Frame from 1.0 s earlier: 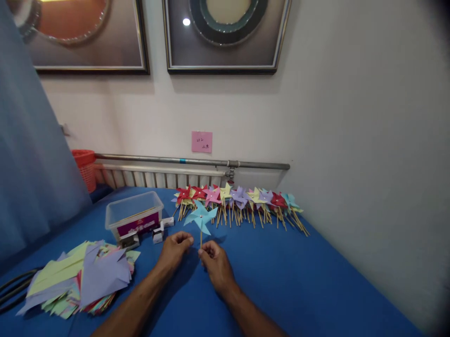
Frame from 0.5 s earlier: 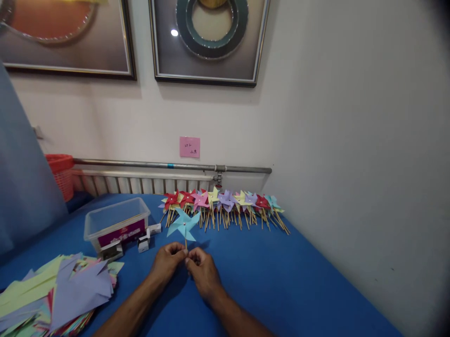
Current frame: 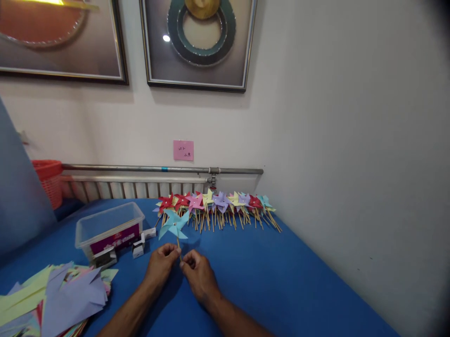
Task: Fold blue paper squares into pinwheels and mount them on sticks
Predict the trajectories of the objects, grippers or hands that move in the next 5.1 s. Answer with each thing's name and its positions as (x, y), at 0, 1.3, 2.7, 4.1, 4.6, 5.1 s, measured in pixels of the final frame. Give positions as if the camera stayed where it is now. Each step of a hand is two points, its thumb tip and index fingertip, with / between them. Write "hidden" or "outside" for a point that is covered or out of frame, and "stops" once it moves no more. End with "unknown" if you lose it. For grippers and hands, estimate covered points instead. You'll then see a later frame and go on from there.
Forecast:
blue paper pinwheel on a stick: (174, 225) (172, 226) (253, 201) (241, 210) stops
left hand: (181, 247)/(177, 255) (187, 254)/(181, 261) (183, 263)/(184, 268) (179, 261)/(179, 264) (149, 300)/(151, 305) (29, 332)/(44, 324)
right hand: (182, 264)/(182, 266) (186, 262)/(185, 264) (261, 224)/(257, 224) (138, 332)/outside (160, 286)/(170, 299) (159, 288)/(170, 300)

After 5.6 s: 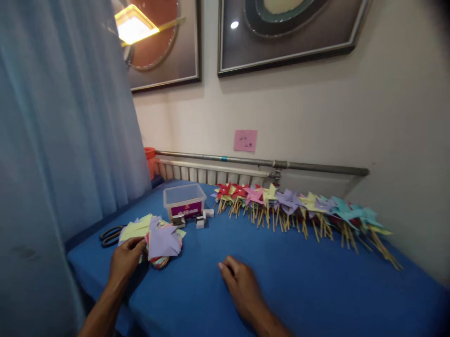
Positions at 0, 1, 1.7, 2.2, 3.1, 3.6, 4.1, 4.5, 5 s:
left hand: (145, 239)/(146, 240) (140, 239)/(143, 239) (145, 237)/(147, 242) (150, 233)/(151, 241) (167, 251)/(173, 255) (169, 258)/(176, 261) (163, 257)/(166, 258) (157, 254)/(163, 251) (151, 252)/(150, 252)
right hand: (221, 261)/(227, 277) (220, 260)/(229, 277) (161, 266)/(165, 241) (163, 264)/(165, 245) (174, 241)/(172, 243) (179, 240)/(178, 244) (182, 234)/(178, 245) stops

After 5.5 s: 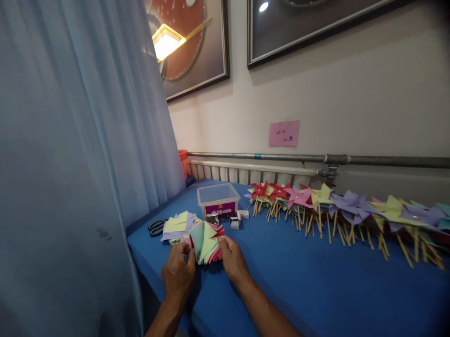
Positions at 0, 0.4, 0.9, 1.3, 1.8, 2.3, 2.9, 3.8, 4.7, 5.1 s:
small bunch of blue and yellow paper squares: (198, 240) (198, 235) (199, 235) (198, 238) (197, 238) (198, 240) (157, 221) (278, 257) (274, 256) (273, 262)
left hand: (189, 248)/(190, 251) (194, 246)/(197, 247) (194, 243)/(195, 245) (192, 235)/(193, 242) (189, 232)/(190, 240) (194, 232)/(192, 239) (153, 221)/(154, 225) (272, 243)/(261, 243) (264, 241)/(257, 241) (272, 247)/(266, 243)
right hand: (218, 234)/(215, 247) (217, 235)/(214, 247) (216, 237)/(216, 249) (216, 237)/(217, 249) (215, 236)/(215, 248) (214, 236)/(215, 249) (209, 241)/(207, 238) (288, 251)/(291, 260) (293, 246)/(295, 263) (281, 254)/(287, 263)

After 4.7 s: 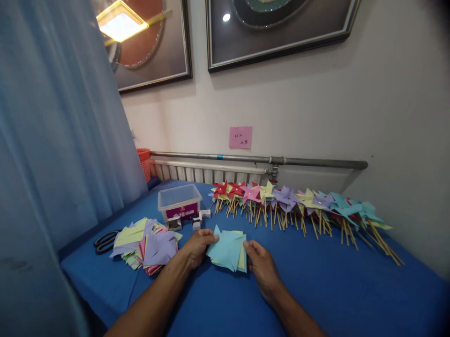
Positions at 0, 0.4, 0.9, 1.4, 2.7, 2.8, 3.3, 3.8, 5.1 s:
small bunch of blue and yellow paper squares: (228, 250) (228, 256) (221, 254) (222, 263) (168, 249) stops
left hand: (221, 237)/(215, 238) (226, 243)/(223, 239) (215, 242)/(210, 241) (215, 260)/(212, 248) (237, 240)/(230, 238) (242, 239)/(234, 236) (241, 239)/(232, 238) (234, 233)/(228, 235) (230, 241)/(240, 244)
right hand: (242, 238)/(245, 253) (234, 248)/(239, 254) (235, 247)/(240, 252) (230, 252)/(235, 246) (245, 238)/(243, 233) (250, 236)/(246, 232) (243, 239)/(240, 239) stops

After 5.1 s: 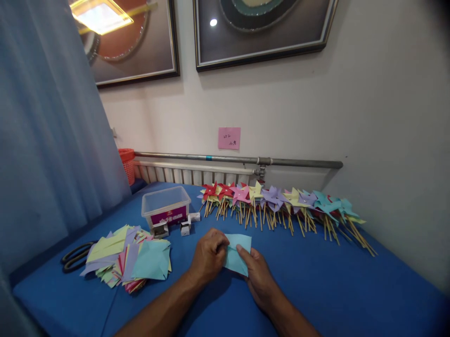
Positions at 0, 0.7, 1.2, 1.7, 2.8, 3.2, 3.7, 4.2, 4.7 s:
left hand: (220, 245)/(230, 247) (231, 245)/(224, 247) (232, 249)/(222, 250) (232, 247)/(221, 250) (231, 251)/(223, 251) (228, 250)/(220, 250) (229, 251)/(224, 251) stops
right hand: (234, 242)/(229, 244) (233, 245)/(231, 244) (231, 246)/(228, 247) (230, 248)/(228, 244) (238, 240)/(234, 239) (238, 241)/(234, 245) (233, 244)/(233, 242) (227, 249)/(230, 249) (231, 245)/(232, 247)

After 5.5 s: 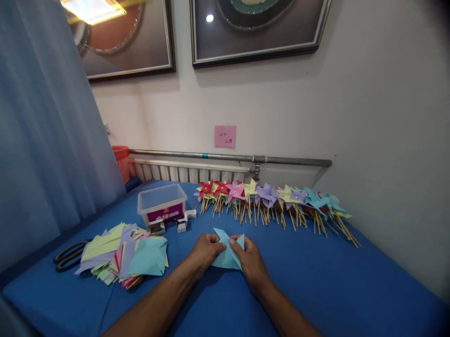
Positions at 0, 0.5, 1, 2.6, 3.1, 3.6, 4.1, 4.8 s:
single blue paper square: (229, 250) (229, 251) (228, 251) (229, 252) (229, 252) (229, 251) (229, 252) (219, 241)
left hand: (229, 246)/(220, 247) (229, 246)/(220, 248) (230, 241)/(218, 247) (231, 242)/(220, 247) (231, 241)/(221, 246) (231, 245)/(220, 247) (229, 246)/(220, 247) (218, 237)/(212, 237)
right hand: (229, 238)/(230, 241) (228, 238)/(231, 244) (229, 237)/(231, 245) (227, 241)/(231, 242) (228, 241)/(232, 242) (228, 242)/(232, 242) (226, 241)/(231, 242) (228, 245)/(228, 224)

